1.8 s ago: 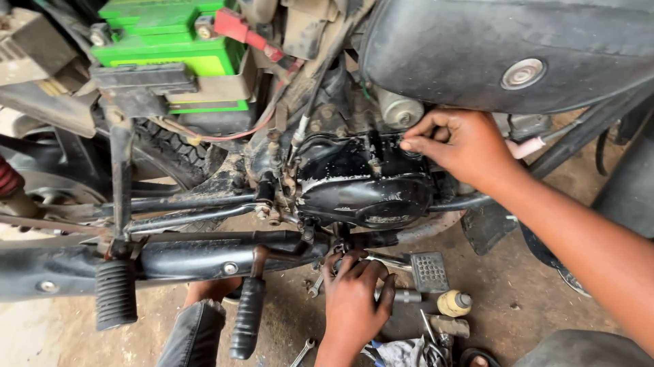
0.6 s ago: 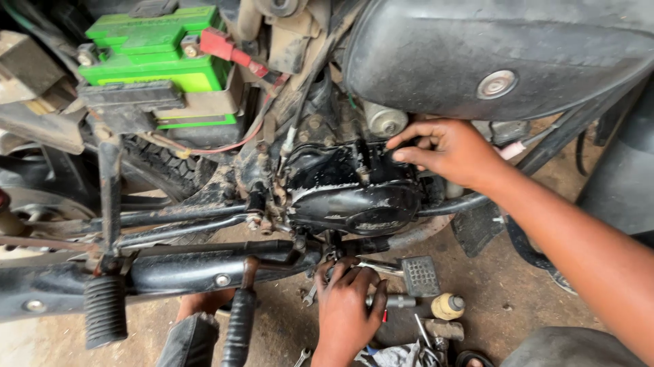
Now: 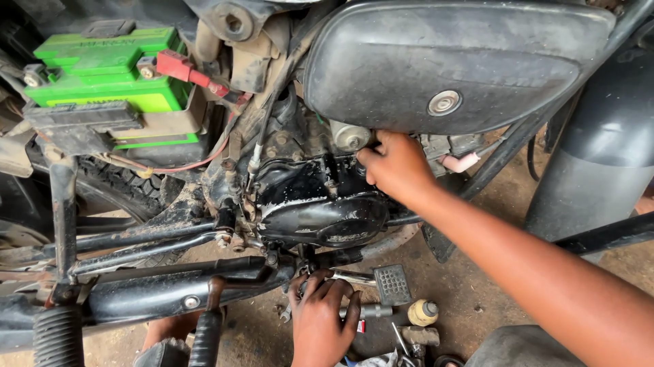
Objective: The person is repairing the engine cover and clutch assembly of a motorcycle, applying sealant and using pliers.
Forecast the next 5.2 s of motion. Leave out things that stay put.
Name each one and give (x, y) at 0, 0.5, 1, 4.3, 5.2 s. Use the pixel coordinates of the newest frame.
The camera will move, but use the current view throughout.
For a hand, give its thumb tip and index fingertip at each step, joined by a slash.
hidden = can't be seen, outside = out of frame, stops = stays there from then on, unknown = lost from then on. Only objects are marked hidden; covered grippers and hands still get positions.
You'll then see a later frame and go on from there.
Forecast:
right hand: (361, 154)/(363, 150) (360, 166)/(372, 161) (364, 163)/(360, 158) unknown

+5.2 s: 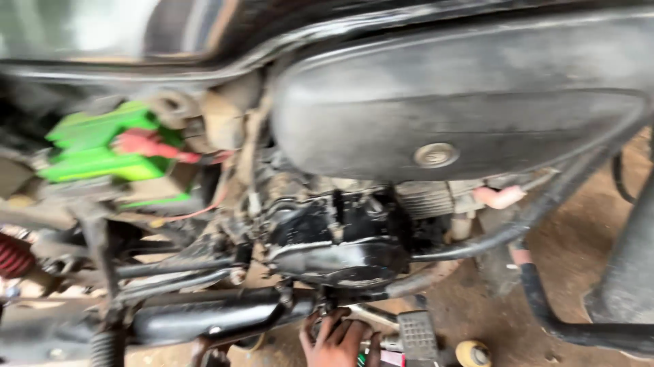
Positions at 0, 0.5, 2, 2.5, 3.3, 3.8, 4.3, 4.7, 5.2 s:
white cloth rag: hidden hidden outside outside outside outside outside outside (583, 327)
left hand: (374, 339)/(365, 328) (393, 221)/(362, 218) (385, 215)/(365, 208) (370, 227)/(379, 205) (393, 209)/(377, 204) (374, 214)/(380, 200) (379, 224)/(382, 207) (387, 223)/(378, 210) (379, 225)/(376, 208)

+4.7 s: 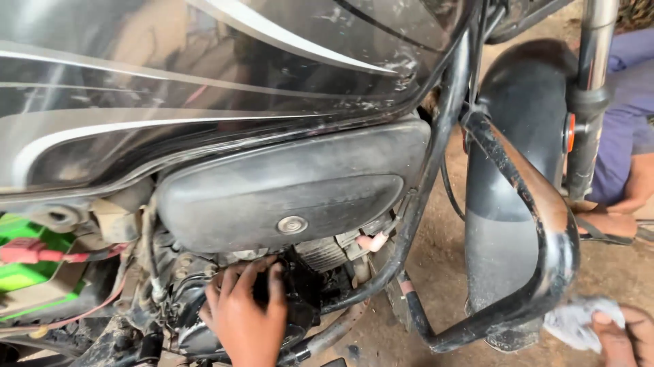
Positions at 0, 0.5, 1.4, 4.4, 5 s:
white cloth rag: (579, 322) (435, 323) (450, 320) hidden hidden
left hand: (276, 271)/(268, 261) (269, 275)/(265, 260) (266, 292)/(261, 258) unknown
right hand: (598, 319)/(599, 321) (500, 282)/(492, 263) (507, 283)/(489, 271) unknown

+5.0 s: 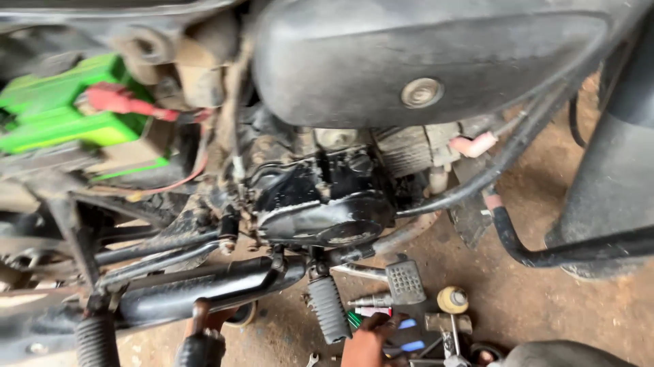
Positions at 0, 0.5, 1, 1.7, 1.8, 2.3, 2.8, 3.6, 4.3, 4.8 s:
blue-handled pliers: (407, 336) (436, 338) (434, 339) (429, 340) (444, 311) (418, 180) (395, 178) (416, 175) (407, 176) (388, 172)
left hand: (402, 359)/(402, 320) (440, 353)/(435, 310) (415, 347)/(422, 329) (407, 336)/(388, 318) (397, 328)/(364, 288) (361, 318)/(358, 299) (357, 315)/(355, 300) stops

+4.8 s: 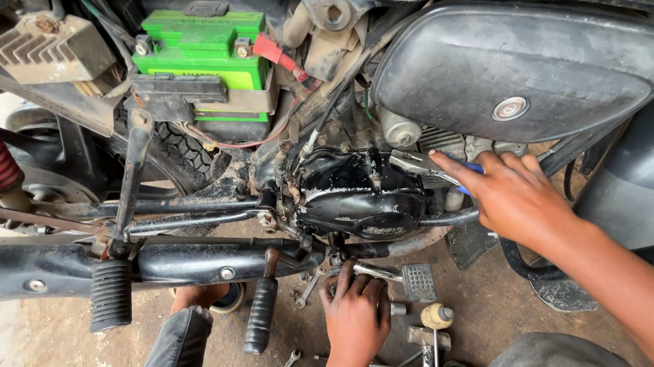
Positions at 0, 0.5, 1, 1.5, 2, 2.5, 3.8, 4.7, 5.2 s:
blue-handled pliers: (437, 169) (434, 180) (460, 181) (445, 192) (427, 191) (413, 196) (427, 190) (407, 181) (403, 180)
left hand: (382, 297)/(380, 285) (381, 296)/(379, 283) (383, 297)/(381, 285) (408, 296)/(406, 283) (486, 291)/(465, 237) (483, 283)/(471, 252) (498, 293)/(466, 252) (342, 274)/(322, 265) (345, 277)/(326, 265)
right hand: (492, 202)/(431, 152) (465, 225)/(440, 159) (470, 211)/(466, 192) (486, 222)/(440, 200) (442, 207)/(416, 216) (424, 210)/(418, 217) (446, 221)/(416, 214) (405, 212)/(376, 208) (398, 211)/(369, 201)

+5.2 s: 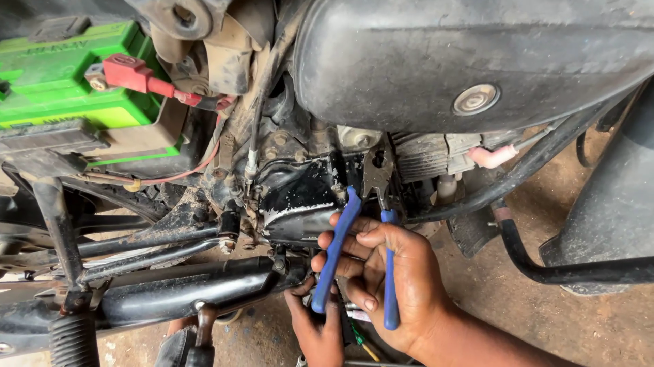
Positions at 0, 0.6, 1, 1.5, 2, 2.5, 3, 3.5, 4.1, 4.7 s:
black oil filler cap: (378, 159) (387, 156) (393, 155) (386, 158) (371, 162) (382, 155) (377, 161) (379, 159) (386, 157) (385, 154)
left hand: (334, 296)/(312, 283) (332, 297)/(313, 280) (336, 295)/(316, 278) (344, 295)/(309, 274) (341, 290)/(312, 275) (345, 290)/(316, 274) (341, 290)/(315, 277) (338, 292)/(312, 276) (342, 290)/(316, 274) (339, 275)/(310, 268)
right hand: (369, 234)/(336, 223) (368, 224)/(339, 216) (365, 229)/(338, 214) (376, 236)/(345, 219) (390, 241)/(340, 226) (382, 231)/(340, 220) (399, 237)/(347, 220) (378, 234)/(340, 220) (370, 235)/(335, 217) (373, 229)/(334, 209)

